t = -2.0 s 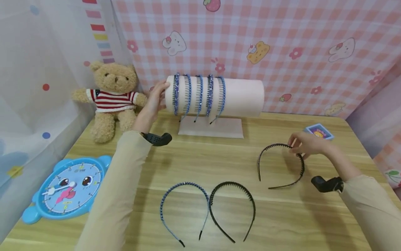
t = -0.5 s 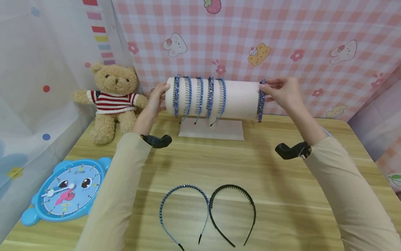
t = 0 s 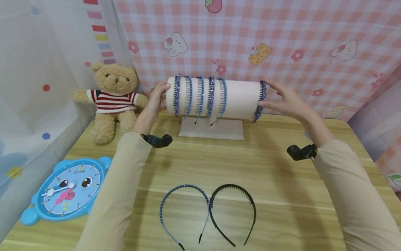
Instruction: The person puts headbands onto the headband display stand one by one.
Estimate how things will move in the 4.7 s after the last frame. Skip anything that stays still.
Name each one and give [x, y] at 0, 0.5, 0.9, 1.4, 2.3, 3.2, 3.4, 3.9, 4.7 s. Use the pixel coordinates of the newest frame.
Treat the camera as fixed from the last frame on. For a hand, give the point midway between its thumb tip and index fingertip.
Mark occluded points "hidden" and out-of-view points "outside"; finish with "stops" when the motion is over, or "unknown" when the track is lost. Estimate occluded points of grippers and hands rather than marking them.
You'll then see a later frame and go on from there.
black headband with blue rhinestones: [261, 100] [253, 100] [241, 99] [235, 99] stops
black toothed headband: [233, 211] [233, 211] [233, 211] [233, 211] [233, 211] [252, 190] [255, 168] [265, 127] [266, 101]
right hand: [257, 91] [248, 96] [237, 95] [231, 95] [245, 142] [254, 165] [260, 150] [270, 118] [263, 97]

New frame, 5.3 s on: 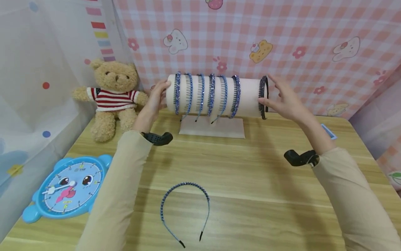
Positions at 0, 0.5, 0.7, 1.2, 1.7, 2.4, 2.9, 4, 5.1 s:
black toothed headband: [263, 98] [262, 98] [261, 98] [249, 97] [245, 97] stops
thin blue beaded headband: [185, 211] [185, 211] [185, 211] [185, 211] [185, 211] [185, 211] [186, 209] [266, 145] [260, 98]
right hand: [259, 88] [260, 92] [260, 94] [248, 91] [245, 88] [195, 148] [192, 179] [272, 132] [260, 89]

